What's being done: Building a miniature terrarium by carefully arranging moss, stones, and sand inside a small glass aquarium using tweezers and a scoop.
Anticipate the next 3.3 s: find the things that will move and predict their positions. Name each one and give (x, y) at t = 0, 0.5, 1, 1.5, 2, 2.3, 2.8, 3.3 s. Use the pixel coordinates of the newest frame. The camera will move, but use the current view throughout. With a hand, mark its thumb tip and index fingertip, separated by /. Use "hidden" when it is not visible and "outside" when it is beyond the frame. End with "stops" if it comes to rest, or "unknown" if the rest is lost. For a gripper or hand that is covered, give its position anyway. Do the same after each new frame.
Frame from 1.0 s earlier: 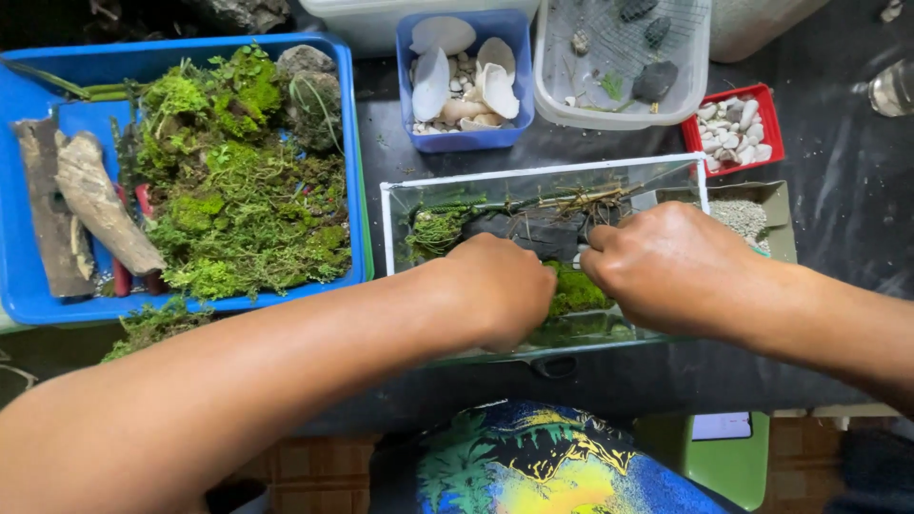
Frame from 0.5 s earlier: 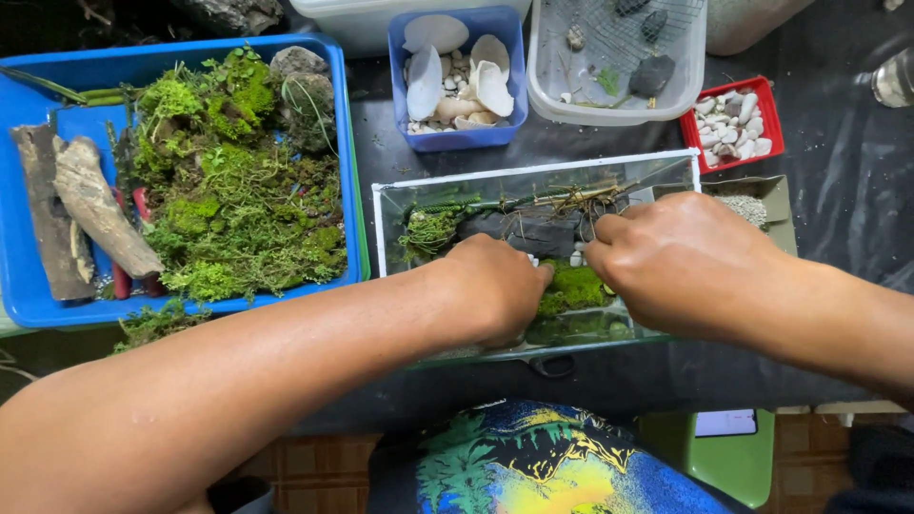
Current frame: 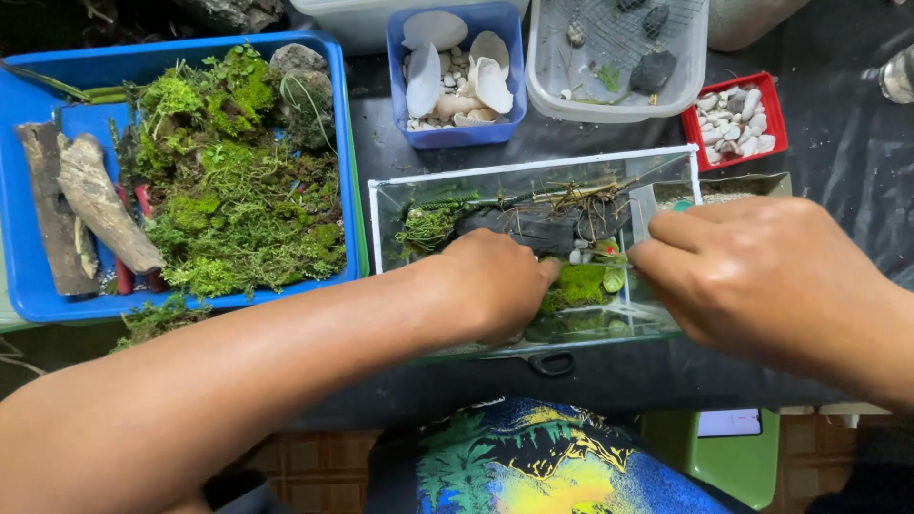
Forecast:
left hand: (501, 299)/(541, 274) (433, 293)/(448, 299) (434, 289)/(449, 295) (434, 293)/(447, 297) (433, 299)/(447, 301) (440, 299)/(450, 300) (435, 297)/(447, 303) (434, 296)/(440, 309)
right hand: (659, 257)/(693, 284) (571, 273)/(575, 278) (540, 271)/(543, 282) (630, 265)/(629, 283) (636, 254)/(645, 273) (628, 261)/(635, 269) (571, 258)/(583, 275) (537, 257)/(551, 270)

